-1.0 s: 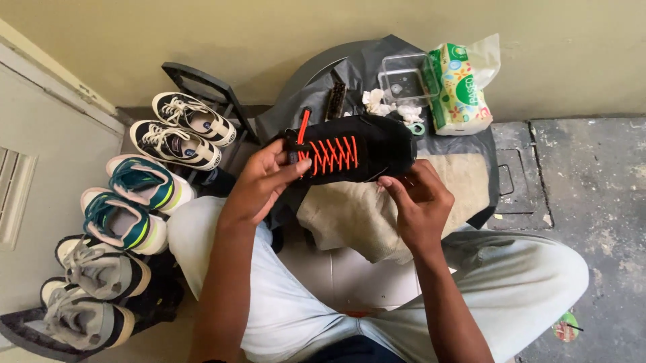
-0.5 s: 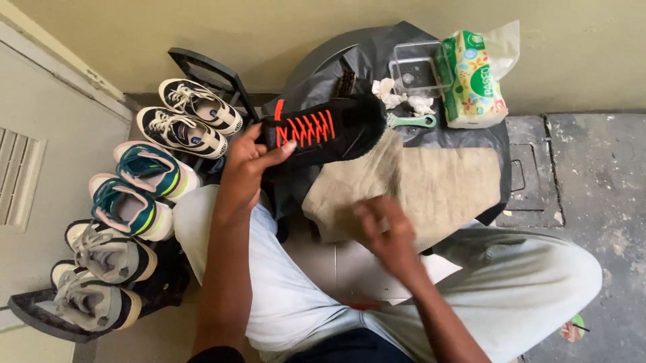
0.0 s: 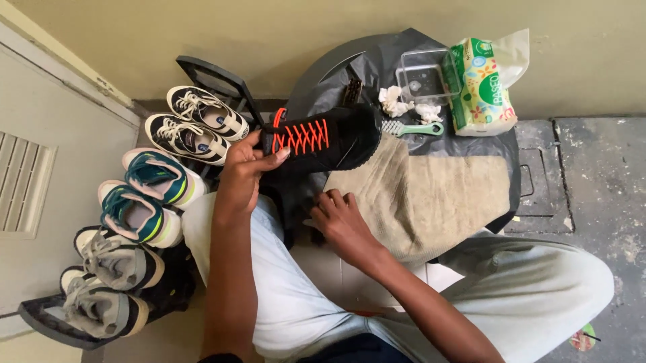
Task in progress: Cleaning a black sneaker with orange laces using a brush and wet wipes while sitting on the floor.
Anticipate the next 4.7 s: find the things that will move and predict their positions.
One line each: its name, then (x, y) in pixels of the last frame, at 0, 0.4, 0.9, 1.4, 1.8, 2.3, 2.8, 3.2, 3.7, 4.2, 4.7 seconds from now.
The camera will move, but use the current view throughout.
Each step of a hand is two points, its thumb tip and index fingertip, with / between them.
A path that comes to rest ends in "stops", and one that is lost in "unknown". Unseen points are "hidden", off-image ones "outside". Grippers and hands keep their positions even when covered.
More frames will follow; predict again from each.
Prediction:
black sneaker with orange laces: (315, 141) (310, 160) (335, 168) (325, 168) (331, 169) (342, 168) (341, 134) (357, 131) (415, 175) (407, 160) (439, 151)
beige towel: (419, 197) (435, 181) (457, 187) (445, 191) (448, 191) (452, 193) (453, 204) (439, 219) (425, 235) stops
left hand: (289, 152)/(285, 130) (288, 154)/(283, 133) (322, 164)/(316, 143) (305, 162)/(298, 146) (317, 167)/(307, 153) (334, 166)/(313, 148) (322, 144)/(310, 129) (354, 157)/(329, 134) (472, 206)/(387, 154) (447, 229)/(394, 186) (446, 256)/(448, 216)
right hand: (317, 215)/(320, 219) (393, 179)/(397, 179) (400, 176)/(407, 179) (385, 193)/(398, 174) (402, 179)/(405, 175) (401, 183)/(405, 175) (364, 202)/(360, 196) (336, 243)/(336, 240) (413, 236)/(409, 197) (419, 237)/(417, 199) (456, 195)/(452, 196)

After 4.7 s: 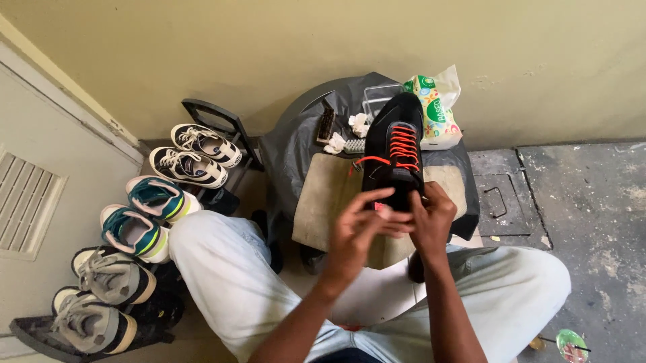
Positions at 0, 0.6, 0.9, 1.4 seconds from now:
black sneaker with orange laces: (396, 156) (386, 159) (384, 165) (368, 154)
left hand: (388, 213)/(392, 188) (367, 186)/(362, 144) (367, 186)/(355, 151) (358, 174)/(343, 146)
right hand: (414, 191)/(410, 193) (399, 187)/(396, 176) (400, 188)/(412, 157) (384, 173)/(394, 144)

